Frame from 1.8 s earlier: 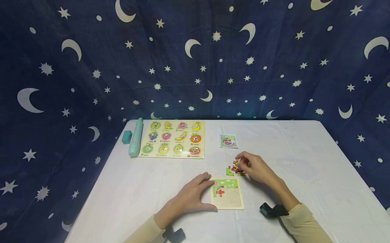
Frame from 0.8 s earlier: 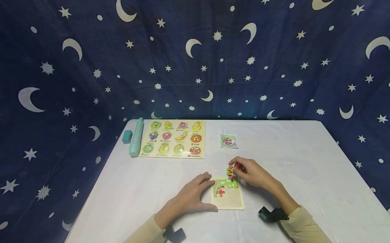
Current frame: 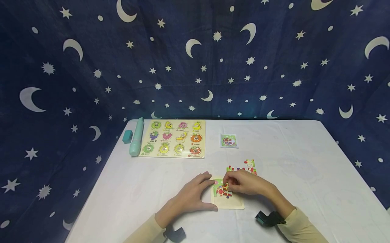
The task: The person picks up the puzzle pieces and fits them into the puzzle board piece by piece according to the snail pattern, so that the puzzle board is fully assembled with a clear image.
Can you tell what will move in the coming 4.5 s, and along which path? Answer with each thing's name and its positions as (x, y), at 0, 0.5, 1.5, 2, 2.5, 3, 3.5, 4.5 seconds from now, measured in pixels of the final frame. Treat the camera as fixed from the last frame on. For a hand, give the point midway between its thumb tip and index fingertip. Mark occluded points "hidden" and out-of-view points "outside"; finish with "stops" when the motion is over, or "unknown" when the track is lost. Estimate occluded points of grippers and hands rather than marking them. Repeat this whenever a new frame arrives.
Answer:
right hand: (228, 188) (228, 189) (227, 190) (230, 181) (238, 172) (244, 167) (248, 165) (250, 164)

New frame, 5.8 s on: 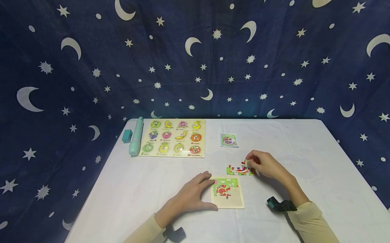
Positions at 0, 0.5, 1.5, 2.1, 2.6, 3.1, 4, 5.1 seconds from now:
green and cream edge puzzle piece with red tab: (247, 164) (242, 168) (234, 185) (234, 190) stops
right hand: (250, 163) (246, 167) (237, 184) (237, 191) (235, 191) stops

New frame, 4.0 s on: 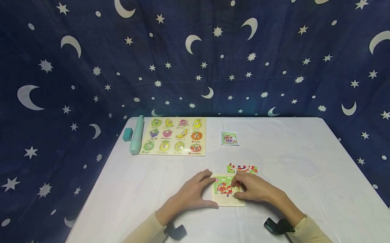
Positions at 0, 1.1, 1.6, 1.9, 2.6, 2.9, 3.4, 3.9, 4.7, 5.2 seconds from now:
right hand: (235, 193) (234, 192) (237, 191) (236, 190) (235, 184) (235, 179) (236, 173) (236, 171) (235, 167) (232, 167)

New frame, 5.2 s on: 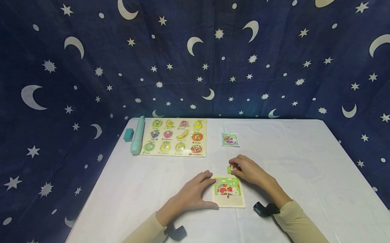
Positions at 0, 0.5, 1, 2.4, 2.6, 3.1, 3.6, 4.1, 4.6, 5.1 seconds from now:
green corner puzzle piece: (232, 170) (232, 170) (230, 171) (220, 193) (220, 193) (219, 197) (219, 198) stops
right hand: (232, 169) (232, 169) (231, 170) (221, 191) (221, 191) (220, 194) (220, 195) stops

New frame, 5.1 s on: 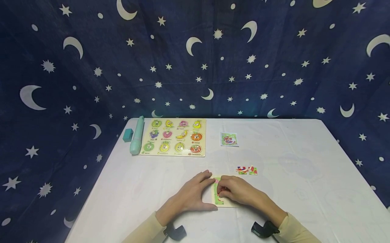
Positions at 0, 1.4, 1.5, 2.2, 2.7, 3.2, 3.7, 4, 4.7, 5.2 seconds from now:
red and purple striped edge puzzle piece: (241, 170) (241, 170) (241, 170) (242, 170) (242, 170) (242, 170) (242, 168) (242, 167) (239, 169) (234, 178)
right hand: (220, 197) (238, 171) (240, 170) (243, 171) (243, 171) (244, 170) (246, 169) (246, 168) (244, 170) (238, 178)

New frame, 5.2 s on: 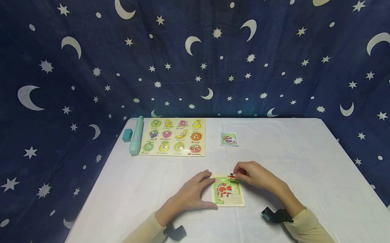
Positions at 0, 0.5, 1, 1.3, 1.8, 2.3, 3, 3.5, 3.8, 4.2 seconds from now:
red and purple striped edge puzzle piece: (234, 178) (230, 189) (228, 197) stops
right hand: (237, 177) (234, 190) (231, 196) (231, 198) (230, 198) (229, 197) (230, 191) (234, 183) (237, 180) (240, 178)

